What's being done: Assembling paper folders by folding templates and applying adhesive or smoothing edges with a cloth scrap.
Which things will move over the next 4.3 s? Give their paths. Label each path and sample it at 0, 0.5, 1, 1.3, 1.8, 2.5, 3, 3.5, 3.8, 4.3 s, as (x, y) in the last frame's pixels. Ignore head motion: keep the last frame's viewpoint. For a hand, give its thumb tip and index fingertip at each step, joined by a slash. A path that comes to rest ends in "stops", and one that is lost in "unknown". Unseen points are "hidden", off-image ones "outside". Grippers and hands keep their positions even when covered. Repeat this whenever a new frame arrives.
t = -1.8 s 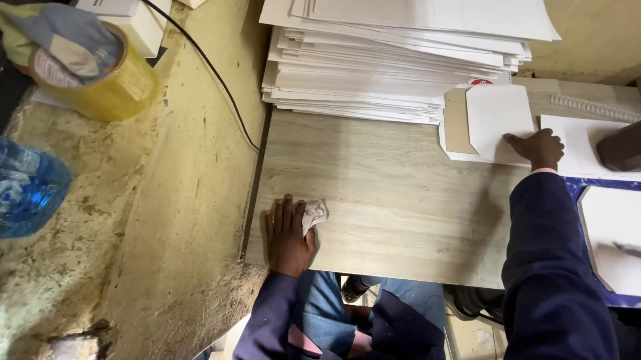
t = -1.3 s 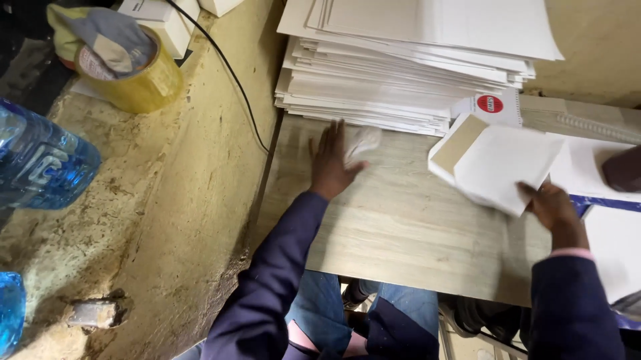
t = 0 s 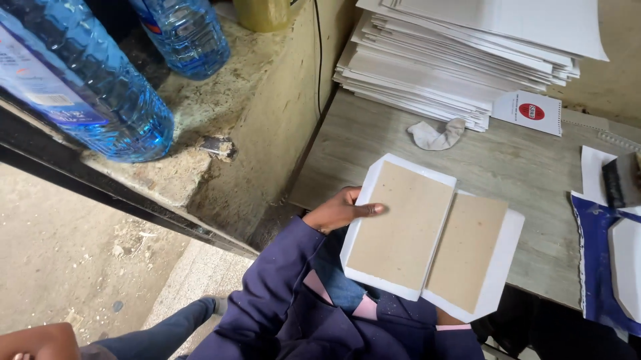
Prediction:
white paper folder cover with cardboard panels: (431, 238) (392, 226) (390, 226) (393, 208) (395, 208) (394, 212) (396, 209) (392, 208) stops
left hand: (390, 209)/(384, 208) (346, 195)/(346, 184) (344, 172)/(339, 167) (351, 156)/(349, 155) (384, 167)/(382, 159) (399, 184)/(403, 167) (390, 185)/(395, 175) (377, 175)/(373, 162) (372, 172)/(373, 163) (373, 174)/(369, 155)
right hand: (460, 237)/(439, 228) (489, 217)/(469, 214) (467, 204)/(463, 200) (470, 189)/(468, 182) (402, 180)/(418, 166) (401, 187)/(404, 181) (405, 187)/(422, 178) (415, 187)/(436, 177) (420, 188)/(440, 180) (437, 164)/(442, 154)

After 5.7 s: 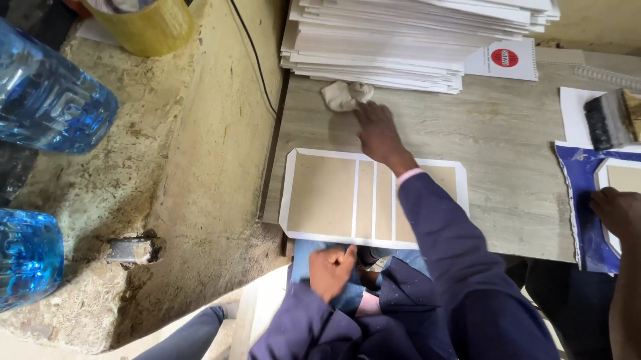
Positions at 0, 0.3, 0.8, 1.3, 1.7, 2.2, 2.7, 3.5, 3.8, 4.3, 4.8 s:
white paper folder cover with cardboard panels: (373, 200) (373, 218) (377, 225) (402, 187) (454, 164) (385, 189) (380, 194) (384, 200) (382, 191) (384, 193) (376, 193)
left hand: (354, 245)/(342, 266) (314, 245)/(306, 241) (332, 205)/(319, 199) (365, 234)/(343, 205) (373, 212)/(368, 204) (321, 144)/(319, 140) (369, 162)/(373, 153) (380, 172)/(382, 158) (368, 167)/(360, 146) (350, 166)/(354, 145) (345, 163)/(345, 154)
right hand: (358, 137)/(352, 119) (397, 171)/(407, 176) (326, 202)/(304, 171) (399, 138)/(406, 128) (523, 70)/(538, 67) (458, 147)/(460, 144) (381, 169)/(390, 150) (384, 172)/(399, 152) (383, 169)/(399, 158) (392, 173)/(414, 163) (336, 120)/(334, 113)

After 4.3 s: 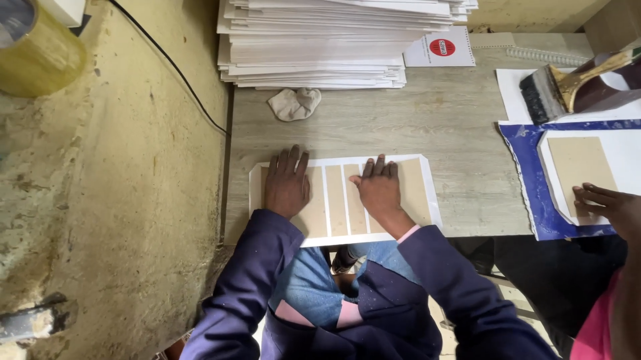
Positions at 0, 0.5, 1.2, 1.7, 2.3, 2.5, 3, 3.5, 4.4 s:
white paper folder cover with cardboard panels: (344, 200) (335, 202) (341, 204) (340, 205) (336, 203) (342, 205) (344, 257) (343, 226) (340, 231)
crumpled white cloth scrap: (294, 104) (288, 110) (336, 160) (317, 157) (284, 107) (293, 107) stops
left hand: (305, 177)/(305, 156) (300, 175)/(299, 166) (298, 176)/(298, 168) (299, 176)/(297, 172) (320, 239)/(307, 264) (288, 265)/(285, 257) (264, 232)/(271, 229) (275, 164)/(274, 160) (281, 154)/(280, 152)
right hand: (350, 178)/(370, 164) (285, 133)/(282, 125) (340, 165)/(344, 163) (322, 170)/(323, 168) (286, 153)/(295, 120) (339, 165)/(348, 142) (362, 220)/(372, 223) (364, 139)/(362, 134) (369, 136)/(371, 133)

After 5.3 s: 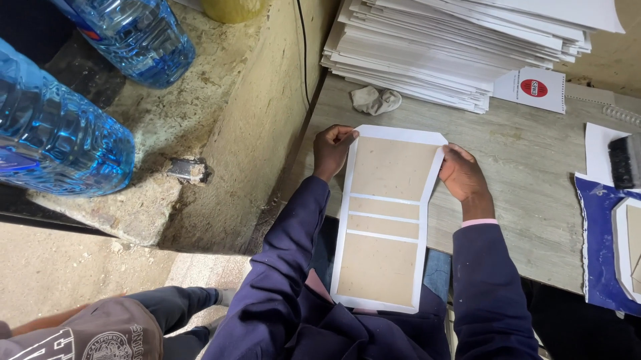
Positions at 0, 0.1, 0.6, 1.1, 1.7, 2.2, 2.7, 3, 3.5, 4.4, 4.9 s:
white paper folder cover with cardboard panels: (385, 218) (384, 220) (382, 222) (381, 221) (383, 221) (378, 216) (380, 221) (383, 222) (385, 220) (384, 223) (417, 186)
crumpled white cloth scrap: (376, 100) (376, 100) (376, 100) (376, 100) (376, 100) (376, 100) (376, 100) (376, 100) (373, 95) (467, 125) (467, 125)
left hand: (357, 135)/(356, 133) (357, 135)/(355, 133) (355, 137)/(355, 134) (350, 141)/(353, 138) (356, 138)/(359, 135) (361, 155)/(359, 150) (362, 156)/(358, 148) (359, 157)/(357, 154) (357, 157)/(357, 151) (344, 156)/(345, 142) (331, 157)/(333, 153)
right hand: (443, 147)/(444, 149) (445, 146)/(443, 147) (439, 146)/(438, 148) (437, 144)/(438, 149) (439, 151)/(432, 148) (366, 157)/(373, 141) (372, 161)/(374, 157) (384, 162)/(403, 148) (377, 117)/(374, 110) (339, 270)/(334, 269) (502, 170)/(512, 160)

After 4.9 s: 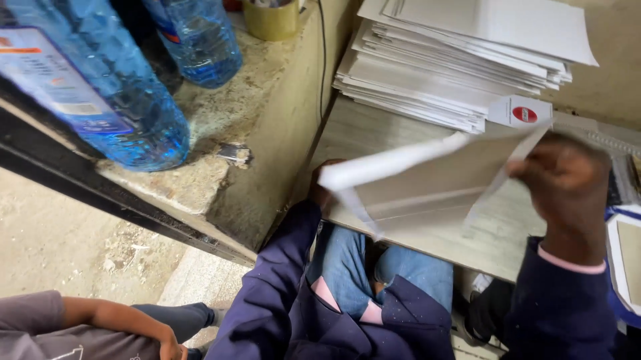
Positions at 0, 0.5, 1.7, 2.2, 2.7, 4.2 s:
white paper folder cover with cardboard panels: (426, 190) (393, 236) (396, 235) (395, 235) (394, 234) (394, 225)
left hand: (343, 168)/(345, 164) (356, 157)/(353, 153) (366, 165)/(365, 160) (359, 166)/(361, 164) (361, 162)/(365, 163) (386, 175)/(388, 164)
right hand: (504, 170)/(512, 162) (440, 191)/(437, 186) (446, 181)/(441, 185) (446, 177)/(444, 181) (445, 174)/(438, 177) (406, 188)/(412, 184)

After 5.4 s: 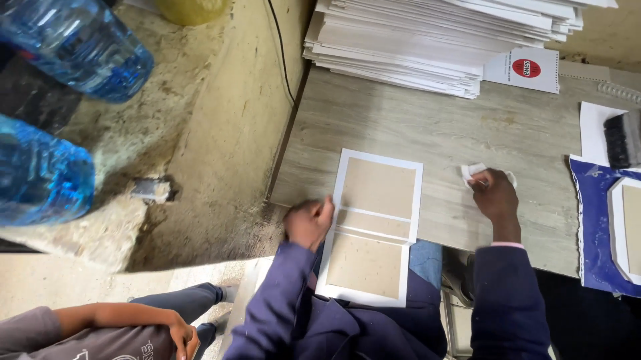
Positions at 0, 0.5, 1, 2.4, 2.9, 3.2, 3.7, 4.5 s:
white paper folder cover with cardboard panels: (373, 227) (379, 250) (395, 137) (377, 162) (378, 159) (379, 161) (379, 163) (381, 166)
crumpled white cloth scrap: (481, 175) (483, 181) (491, 181) (388, 148) (384, 180) (374, 117) (430, 151) (372, 127)
left hand: (332, 201)/(322, 219) (351, 224)/(341, 214) (409, 189)/(437, 150) (364, 156)/(354, 132) (353, 153)/(348, 132) (358, 152)/(352, 133) (373, 158)/(353, 136) (364, 180)/(362, 162)
right hand: (469, 182)/(471, 181) (471, 188)/(472, 186) (482, 185)/(485, 185) (387, 156)/(386, 159) (370, 192)/(370, 195) (368, 125)/(370, 126) (430, 156)/(429, 158) (374, 142)/(369, 138)

